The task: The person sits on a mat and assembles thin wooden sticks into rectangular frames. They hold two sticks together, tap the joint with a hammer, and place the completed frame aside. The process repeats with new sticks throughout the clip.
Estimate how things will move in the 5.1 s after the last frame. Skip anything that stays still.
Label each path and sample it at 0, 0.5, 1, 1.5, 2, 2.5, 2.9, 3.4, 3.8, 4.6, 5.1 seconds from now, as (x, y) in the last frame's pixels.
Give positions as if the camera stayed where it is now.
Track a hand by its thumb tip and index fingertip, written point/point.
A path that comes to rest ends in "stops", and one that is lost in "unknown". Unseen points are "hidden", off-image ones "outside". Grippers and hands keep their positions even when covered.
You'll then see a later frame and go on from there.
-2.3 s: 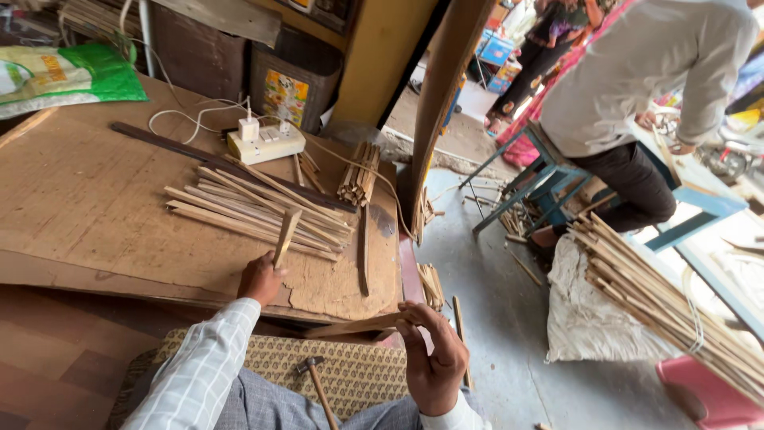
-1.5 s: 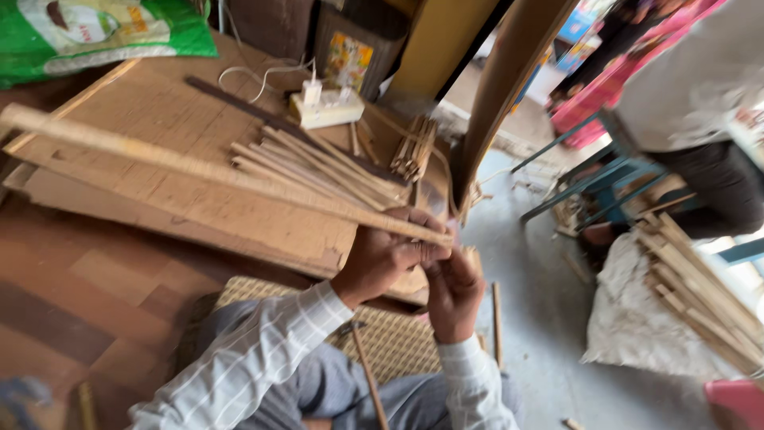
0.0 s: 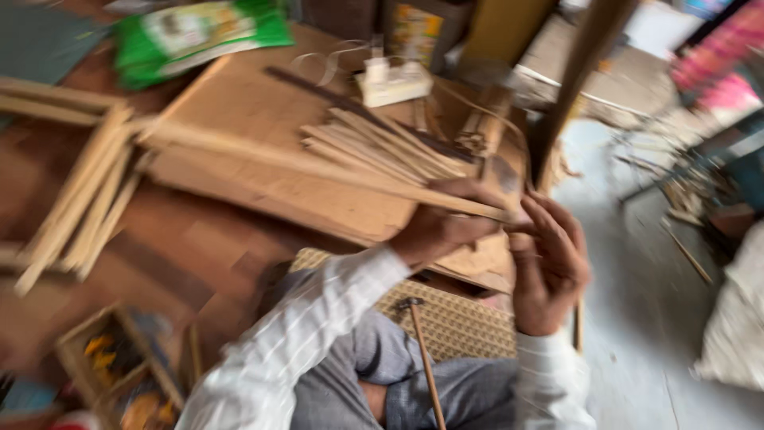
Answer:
small wooden-handled hammer: (424, 356) (424, 356) (424, 356) (424, 356) (424, 356) (424, 356) (424, 356) (421, 353) (517, 379) (603, 278) (716, 252)
short thin wooden stick: (328, 173) (429, 216) (351, 113) (336, 122) (310, 163) (312, 168) (317, 171) (313, 176) (312, 172) (314, 158) (311, 156)
long thin wooden stick: hidden (497, 243) (464, 255) (458, 255) (440, 258) (436, 257) (433, 261) (444, 251) (446, 249) (451, 246) (454, 245)
left hand: (494, 231)/(497, 217) (349, 196)/(378, 247) (451, 204)/(452, 191) (483, 220)/(483, 206) (486, 234)/(493, 218) (480, 232)/(488, 217) (478, 233)/(486, 221) (488, 228)/(491, 220) (491, 221)/(495, 210) (498, 225)/(495, 213) (500, 223)/(494, 212)
right hand: (518, 234)/(527, 209) (590, 209)/(580, 202) (531, 235)/(542, 218) (512, 235)/(527, 216) (481, 245)/(506, 218) (464, 244)/(473, 230) (462, 245)/(472, 230) (408, 357)/(427, 331) (506, 362)/(511, 336) (644, 337)/(649, 305) (645, 345)/(650, 312)

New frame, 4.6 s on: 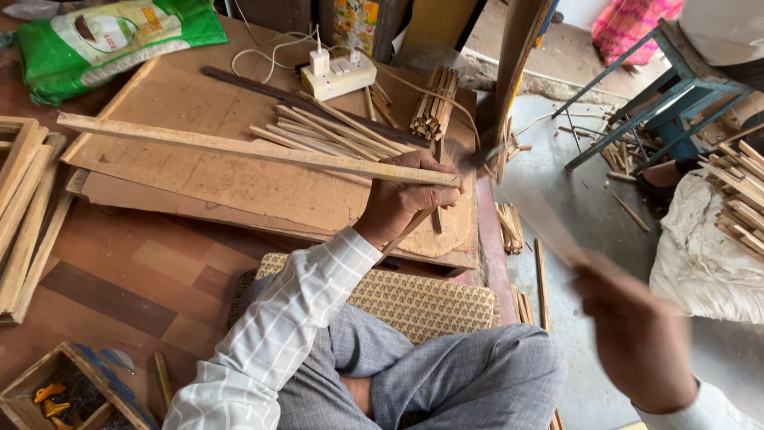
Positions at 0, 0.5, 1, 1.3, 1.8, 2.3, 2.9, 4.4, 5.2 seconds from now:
small wooden-handled hammer: (549, 229) (641, 190) (554, 221) (487, 265) (418, 377) stops
short thin wooden stick: (259, 150) (255, 149) (242, 148) (245, 142) (245, 80) hidden hidden hidden hidden
long thin wooden stick: (413, 225) (413, 224) (411, 223) (413, 230) (414, 201) (463, 155) (480, 151) (468, 171) (468, 171)
short thin wooden stick: hidden hidden hidden hidden hidden (347, 156) (348, 144) (333, 240) (284, 212)
long thin wooden stick: hidden hidden hidden hidden hidden hidden hidden outside (529, 285)
left hand: (452, 196)/(448, 184) (453, 193)/(447, 184) (446, 194)/(443, 185) (440, 195)/(439, 185) (391, 82)/(405, 74) (391, 186)/(387, 170) (406, 166)/(396, 167) (332, 231)/(337, 236) (400, 253)/(398, 240)
right hand: (592, 279)/(593, 250) (594, 287)/(595, 256) (564, 292)/(565, 265) (507, 324)/(495, 316) (415, 329)/(442, 298) (447, 261)/(450, 256) (455, 237)/(469, 227) outside (655, 308)/(657, 302)

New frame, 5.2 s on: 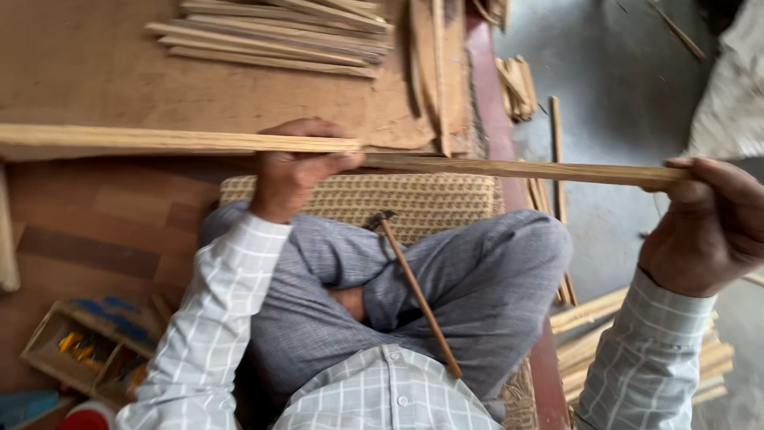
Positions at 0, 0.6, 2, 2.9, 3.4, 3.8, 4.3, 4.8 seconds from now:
small wooden-handled hammer: (418, 290) (418, 290) (397, 260) (461, 92) outside (430, 104) (427, 121) (374, 286)
short thin wooden stick: (179, 140) (92, 128) (68, 85) (50, 72) (16, 72) (10, 68) (13, 71) outside
long thin wooden stick: (525, 170) (414, 125) (327, 129) (322, 130) (315, 136) (318, 126) (316, 127) (314, 135)
left hand: (354, 160)/(348, 144) (388, 109)/(398, 79) (347, 64)/(346, 48) (359, 52)/(362, 34) (351, 54)/(354, 39) (352, 51)/(355, 33) (348, 61)/(347, 38) (335, 31)/(350, 72)
right hand: (695, 177)/(700, 169) (389, 123)/(389, 105) (405, 276)/(408, 245) (574, 169)/(577, 116) (617, 157)/(610, 131) (574, 174)/(570, 145) (543, 191)/(548, 156) (402, 275)/(404, 262)

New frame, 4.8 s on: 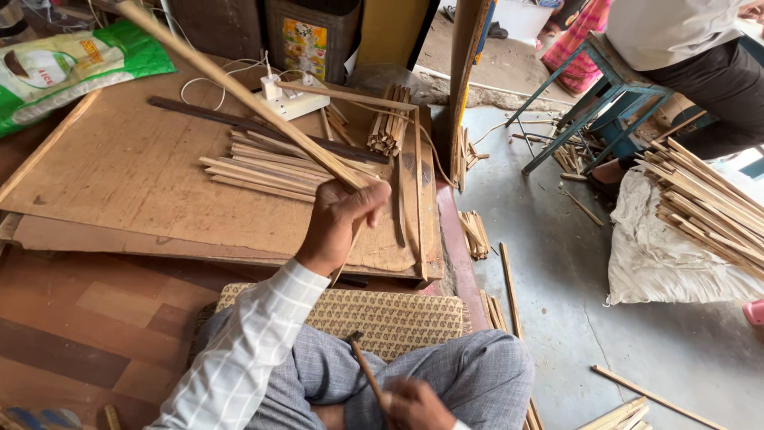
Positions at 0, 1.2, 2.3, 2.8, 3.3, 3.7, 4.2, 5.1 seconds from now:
short thin wooden stick: (346, 96) (358, 23) (213, 257) (202, 286) (203, 290) (200, 286) (237, 282) (212, 284)
long thin wooden stick: (419, 191) (467, 145) (390, 240) (382, 241) (374, 241) (370, 245) (371, 252) (363, 259)
short thin wooden stick: (245, 96) (417, 107) (253, 168) (231, 168) (201, 180) (205, 175) (191, 184) (191, 198)
long thin wooden stick: (350, 248) (311, 241) (132, 239) (118, 244) (101, 250) (89, 229) (73, 237) (71, 239)
left hand: (377, 188)/(378, 211) (284, 167)/(301, 173) (63, 174)/(71, 187) (57, 183)/(60, 190) (21, 199)/(34, 203) (81, 231)/(75, 226) (390, 214)/(395, 197) (390, 224)/(393, 208)
right hand: (382, 392)/(383, 381) (504, 179)/(508, 175) (469, 206)/(463, 198) (413, 200)/(421, 179) (400, 195)/(400, 170) (395, 202)/(393, 191) (386, 228)/(381, 225) (375, 238)/(373, 236)

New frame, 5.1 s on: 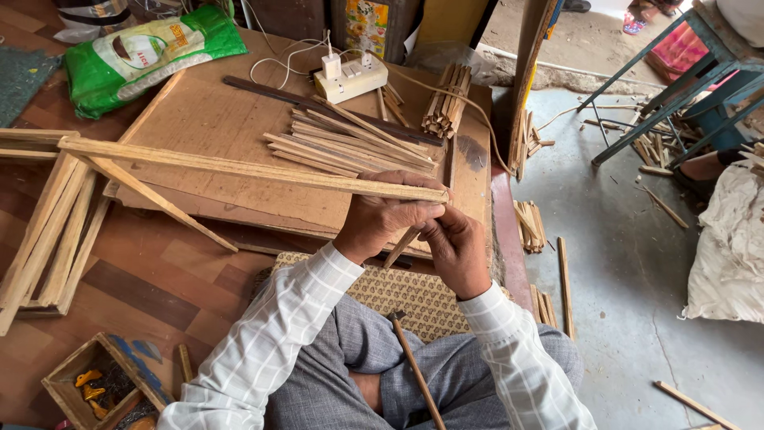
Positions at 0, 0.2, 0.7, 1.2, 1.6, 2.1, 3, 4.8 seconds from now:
small wooden-handled hammer: (417, 370) (417, 370) (410, 358) (543, 247) (535, 216) (560, 235) (510, 230) (395, 390)
short thin wooden stick: (269, 251) (269, 249) (266, 248) (265, 249) (265, 249) (265, 251) (262, 252) (500, 179)
short thin wooden stick: (253, 171) (251, 167) (254, 167) (257, 157) (259, 160) (258, 154) (252, 154) (255, 227)
long thin wooden stick: (159, 201) (157, 197) (161, 200) (161, 194) (162, 197) (160, 189) (152, 195) (421, 256)
left hand: (434, 206)/(439, 190) (432, 208)/(439, 191) (438, 202)/(439, 189) (443, 200)/(442, 187) (442, 200)/(441, 187) (441, 201)/(442, 188) (439, 199)/(440, 187) (149, 128)/(160, 125)
right hand: (420, 219)/(418, 217) (415, 220)/(415, 219) (405, 378)/(413, 338) (559, 313)/(561, 283) (595, 295)/(594, 265) (601, 290)/(580, 281) (563, 293)/(564, 261) (525, 250)/(527, 239)

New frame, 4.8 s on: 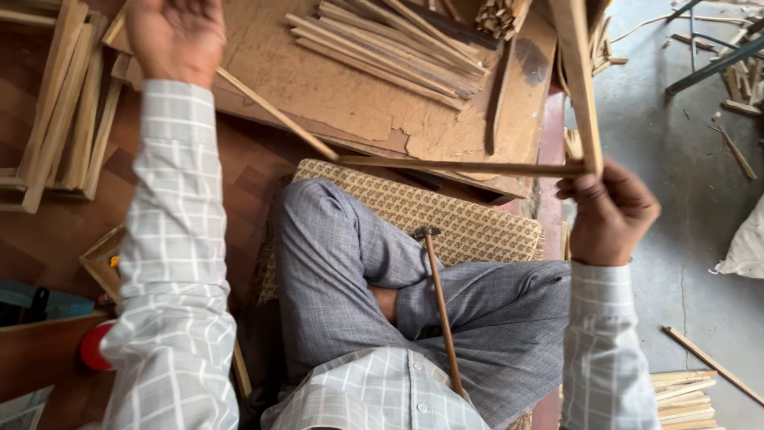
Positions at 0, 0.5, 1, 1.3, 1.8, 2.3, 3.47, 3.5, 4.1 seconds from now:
small wooden-handled hammer: (443, 311) (443, 311) (443, 311) (443, 311) (436, 277) (581, 148) (535, 117) (537, 111) (468, 229)
short thin wooden stick: (575, 78) (246, 0) (213, 34) (214, 35) (203, 18) (211, 15) (210, 20) (207, 20) outside
long thin wooden stick: hidden (113, 41) (90, 74) (93, 75) (87, 67) (85, 73) (90, 81) (86, 79) (103, 98)
short thin wooden stick: (275, 113) (254, 143) (246, 155) (246, 155) (234, 150) (229, 158) (229, 160) (229, 160) (220, 165)
long thin wooden stick: (460, 166) (427, 135) (408, 137) (409, 138) (405, 124) (407, 123) (403, 128) (403, 126) hidden
left hand: outside (438, 96)/(450, 61) (430, 86)/(443, 68) (430, 85)/(442, 67) (436, 73)/(432, 68) (448, 64)/(436, 62) (453, 66)/(442, 64) (453, 67)/(444, 66) outside/(476, 22)
right hand: (584, 170)/(590, 157) (475, 88)/(484, 72) (425, 116)/(429, 98) (424, 111)/(431, 91) (430, 291)/(448, 264) (577, 220)/(585, 190) (600, 188)/(601, 154) (593, 191)/(594, 158) (478, 255)/(471, 254)

